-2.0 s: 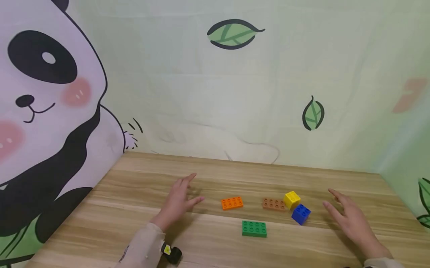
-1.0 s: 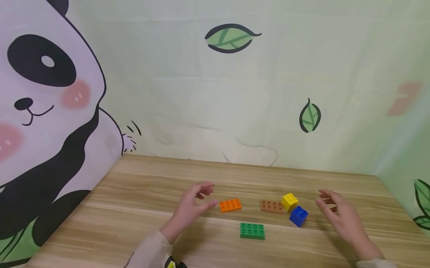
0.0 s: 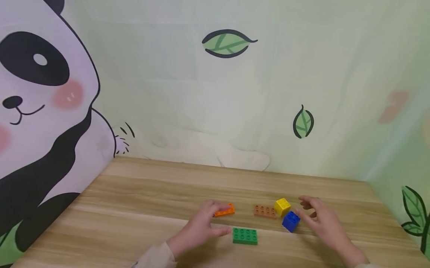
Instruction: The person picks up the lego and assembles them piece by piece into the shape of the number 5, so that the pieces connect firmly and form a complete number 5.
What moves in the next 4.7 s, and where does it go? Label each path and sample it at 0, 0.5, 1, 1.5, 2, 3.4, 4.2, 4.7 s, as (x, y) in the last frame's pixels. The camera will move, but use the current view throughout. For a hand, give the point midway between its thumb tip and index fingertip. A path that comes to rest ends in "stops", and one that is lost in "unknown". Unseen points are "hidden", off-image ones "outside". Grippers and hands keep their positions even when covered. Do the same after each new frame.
blue square lego brick: (291, 221) (291, 221) (291, 221) (291, 221) (291, 221) (292, 217) (284, 215) (276, 217)
left hand: (228, 212) (234, 219) (237, 224) stops
right hand: (288, 197) (285, 201) (284, 206) (285, 210) (284, 213) (285, 210) (278, 208) (271, 211)

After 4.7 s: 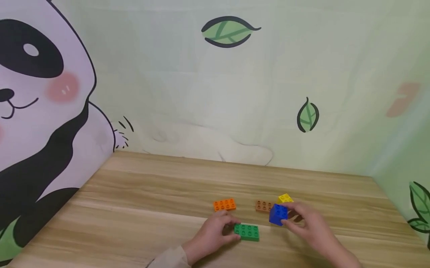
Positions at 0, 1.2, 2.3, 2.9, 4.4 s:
blue square lego brick: (278, 214) (258, 224) (255, 227) stops
right hand: (273, 208) (252, 216) (250, 218) stops

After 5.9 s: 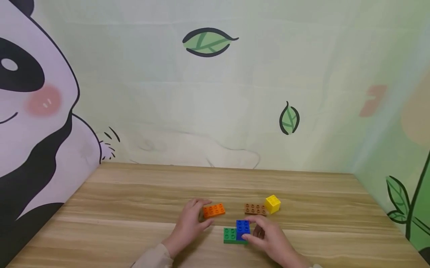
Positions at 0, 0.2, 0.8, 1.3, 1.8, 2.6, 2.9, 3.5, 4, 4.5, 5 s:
orange flat lego plate: (214, 211) (214, 211) (214, 211) (216, 210) (215, 210) (222, 210) (226, 211) (235, 220) (237, 223) stops
left hand: (211, 205) (211, 205) (213, 204) (216, 204) (215, 204) (222, 204) (227, 205) (236, 213) (238, 217) stops

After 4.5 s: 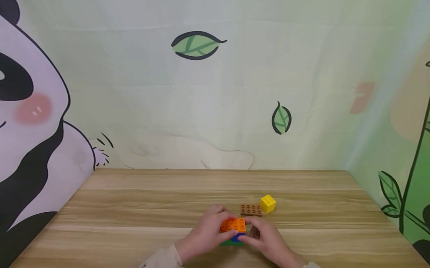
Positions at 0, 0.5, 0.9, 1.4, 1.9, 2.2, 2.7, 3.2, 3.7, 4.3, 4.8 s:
left hand: (233, 219) (233, 219) (233, 219) (233, 219) (227, 218) (224, 218) stops
right hand: (234, 222) (233, 223) (234, 223) (234, 223) (234, 223) (233, 222) (239, 221) (255, 205) (260, 192) (261, 198) (261, 198)

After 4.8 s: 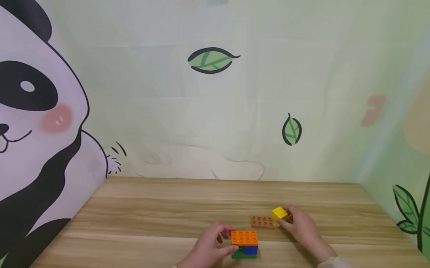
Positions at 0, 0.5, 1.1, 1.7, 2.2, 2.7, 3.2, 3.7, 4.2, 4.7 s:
yellow square lego brick: (279, 215) (280, 212) (274, 207) (263, 210) (255, 217) (246, 223) (241, 228) stops
right hand: (272, 208) (274, 205) (268, 199) (259, 202) (250, 208) (241, 214) (236, 219) (233, 220) stops

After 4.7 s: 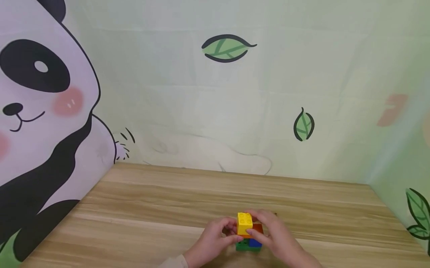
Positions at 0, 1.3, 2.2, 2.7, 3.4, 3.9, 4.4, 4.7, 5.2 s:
right hand: (239, 214) (239, 216) (239, 216) (237, 216) (238, 216) (238, 217) (239, 216) (242, 212) (250, 207)

